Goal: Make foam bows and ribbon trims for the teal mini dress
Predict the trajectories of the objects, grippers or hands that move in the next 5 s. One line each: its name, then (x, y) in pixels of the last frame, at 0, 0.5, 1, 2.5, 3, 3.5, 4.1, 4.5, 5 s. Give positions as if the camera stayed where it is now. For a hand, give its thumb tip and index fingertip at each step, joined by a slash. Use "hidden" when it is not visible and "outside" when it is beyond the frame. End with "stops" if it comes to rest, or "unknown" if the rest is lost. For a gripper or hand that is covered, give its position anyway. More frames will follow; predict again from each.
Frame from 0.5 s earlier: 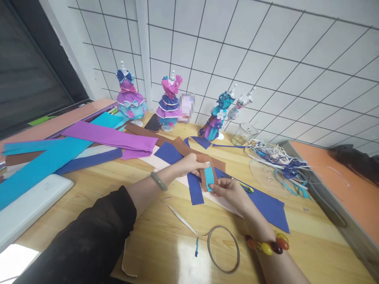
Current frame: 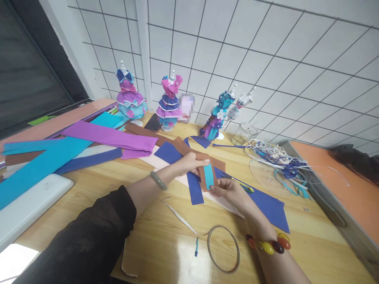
small teal foam piece: (208, 176) (208, 176) (210, 178) (210, 170) (209, 171) (206, 185) (198, 190) stops
brown foam strip: (193, 151) (193, 151) (193, 152) (196, 149) (197, 149) (174, 142) (150, 134) stops
long narrow navy foam strip: (194, 185) (194, 185) (194, 185) (194, 185) (194, 185) (194, 185) (189, 160) stops
left hand: (211, 162)/(209, 166) (211, 162)/(210, 164) (214, 163)/(212, 167) (212, 163)/(213, 161) (205, 150)/(208, 155) unknown
right hand: (210, 188)/(210, 190) (212, 192)/(208, 189) (211, 187)/(209, 191) (211, 184)/(211, 182) (209, 185)/(210, 182) (210, 194)/(206, 183) (200, 202)/(199, 188) (199, 199)/(199, 193) (199, 197)/(200, 194)

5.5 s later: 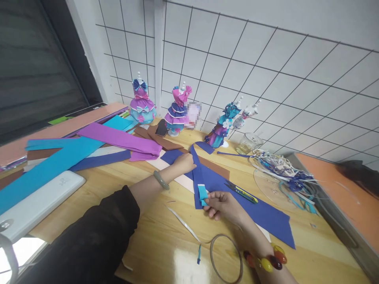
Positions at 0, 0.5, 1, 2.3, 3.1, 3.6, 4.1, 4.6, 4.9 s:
small teal foam piece: (203, 195) (204, 196) (207, 192) (210, 188) (210, 184) (211, 182) (209, 180) stops
long narrow navy foam strip: (197, 166) (196, 166) (201, 163) (205, 161) (206, 161) (206, 160) stops
left hand: (196, 167)/(193, 166) (196, 164)/(193, 164) (210, 167)/(207, 165) (215, 172)/(212, 169) (213, 174)/(210, 169) (213, 171)/(210, 170) (212, 173)/(210, 169) (213, 170)/(211, 167) (212, 168)/(210, 167)
right hand: (203, 199)/(207, 203) (204, 198)/(207, 203) (211, 192)/(212, 195) (212, 189)/(214, 195) (212, 192)/(214, 199) (211, 191)/(214, 200) (210, 192)/(213, 199) (212, 192)/(214, 198) (213, 192)/(212, 195)

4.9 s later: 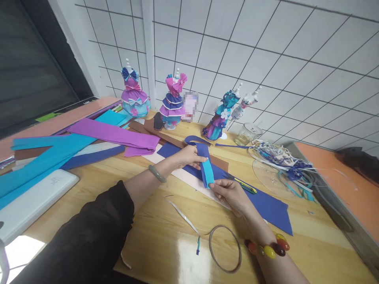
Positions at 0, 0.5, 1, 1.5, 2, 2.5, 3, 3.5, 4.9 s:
right hand: (211, 185)/(210, 188) (211, 184)/(211, 185) (210, 183)/(211, 185) (212, 181)/(210, 185) (212, 181)/(213, 187) (212, 181)/(214, 185) (212, 182)/(213, 178) (210, 183)/(212, 187) (216, 178)/(217, 181)

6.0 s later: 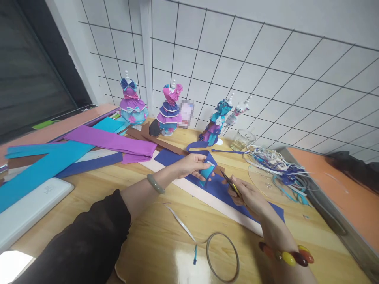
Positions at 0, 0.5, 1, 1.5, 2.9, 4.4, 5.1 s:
small teal foam piece: (207, 170) (210, 179) (211, 181) (210, 181) (212, 184) (216, 189) (212, 174)
long narrow navy foam strip: (202, 152) (200, 157) (199, 159) (199, 159) (199, 159) (195, 157) (195, 157)
small navy foam piece: hidden hidden hidden hidden hidden (219, 196) (208, 171)
yellow and black craft knife: (232, 185) (229, 185) (226, 184) (224, 182) (223, 182) hidden (246, 196)
left hand: (213, 166)/(213, 168) (217, 175)/(218, 176) (219, 178)/(218, 179) (218, 178)/(218, 179) (220, 181)/(220, 181) (225, 194)/(219, 194) (217, 179)/(215, 178)
right hand: (232, 177)/(224, 185) (232, 179)/(222, 188) (227, 180)/(220, 189) (226, 180)/(220, 189) (224, 180)/(223, 191) (225, 177)/(222, 180) (216, 181)/(215, 175)

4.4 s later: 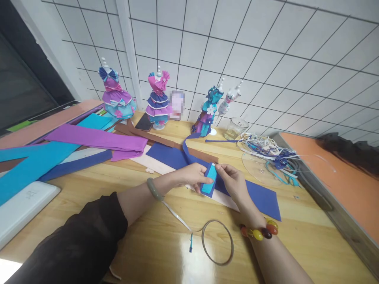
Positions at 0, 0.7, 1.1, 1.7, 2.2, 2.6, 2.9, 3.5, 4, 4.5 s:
small teal foam piece: (209, 179) (205, 164) (204, 164) (203, 162) (203, 162) (203, 162) (203, 162) (202, 162) (203, 162) (205, 163)
small navy foam piece: (213, 185) (201, 162) (199, 161) (199, 159) (199, 159) (199, 159) (198, 159) (198, 159) (199, 160) (201, 160)
left hand: (218, 183)/(213, 184) (210, 169)/(209, 168) (209, 166)/(207, 167) (209, 164)/(205, 169) (209, 164)/(205, 167) (209, 164)/(205, 167) (209, 165)/(205, 167) (209, 164)/(206, 168) (210, 166)/(207, 169) (211, 168)/(207, 170)
right hand: (218, 167)/(215, 170) (209, 171)/(208, 165) (206, 176)/(208, 165) (206, 177)/(204, 173) (205, 177)/(205, 170) (206, 176)/(206, 169) (205, 177)/(205, 171) (206, 177)/(204, 173) (207, 177)/(204, 175) (206, 177)/(205, 177)

